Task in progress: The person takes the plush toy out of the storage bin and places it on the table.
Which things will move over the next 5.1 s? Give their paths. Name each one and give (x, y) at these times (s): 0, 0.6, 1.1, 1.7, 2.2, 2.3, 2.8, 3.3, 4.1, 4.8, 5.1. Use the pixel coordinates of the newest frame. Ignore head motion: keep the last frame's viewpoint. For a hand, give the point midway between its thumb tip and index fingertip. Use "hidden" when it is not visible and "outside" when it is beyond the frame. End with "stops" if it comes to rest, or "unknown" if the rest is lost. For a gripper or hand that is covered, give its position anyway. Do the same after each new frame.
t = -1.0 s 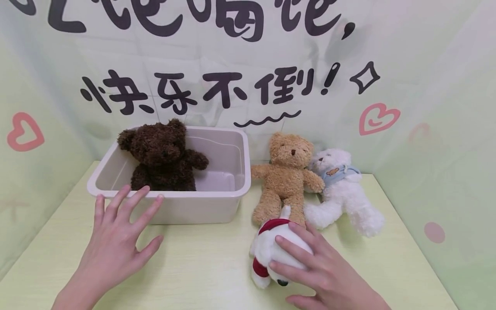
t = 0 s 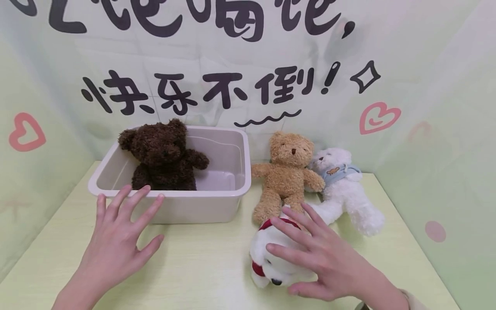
dark brown teddy bear: (164, 161) (164, 161) (164, 161) (164, 161) (164, 161) (164, 161) (164, 161) (164, 161) (160, 167) (177, 162) (187, 156)
right hand: (270, 267) (236, 216) (213, 165) (181, 154) (166, 150) unknown

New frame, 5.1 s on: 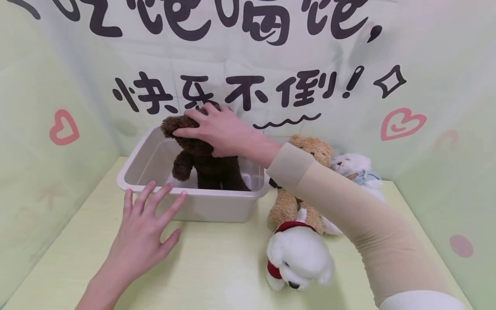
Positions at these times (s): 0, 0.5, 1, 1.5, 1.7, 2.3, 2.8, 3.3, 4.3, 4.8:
dark brown teddy bear: (209, 155) (225, 144) (239, 129) (256, 111) (264, 106) (314, 120) (332, 136) (350, 158) (366, 226) (365, 239)
right hand: (186, 141) (207, 123) (228, 102) (255, 86) (266, 79) (322, 95) (341, 114) (358, 138) (368, 202) (365, 214)

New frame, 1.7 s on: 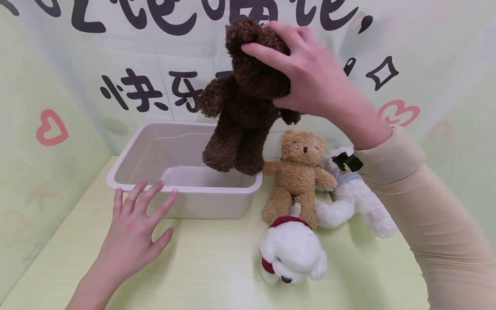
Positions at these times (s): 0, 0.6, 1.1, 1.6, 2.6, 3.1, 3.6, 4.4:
dark brown teddy bear: (250, 102) (302, 115) (321, 131) (340, 153) (357, 221) (356, 234) (360, 236) (360, 236)
right hand: (253, 73) (310, 89) (330, 108) (348, 132) (359, 197) (357, 209) (354, 207) (358, 182)

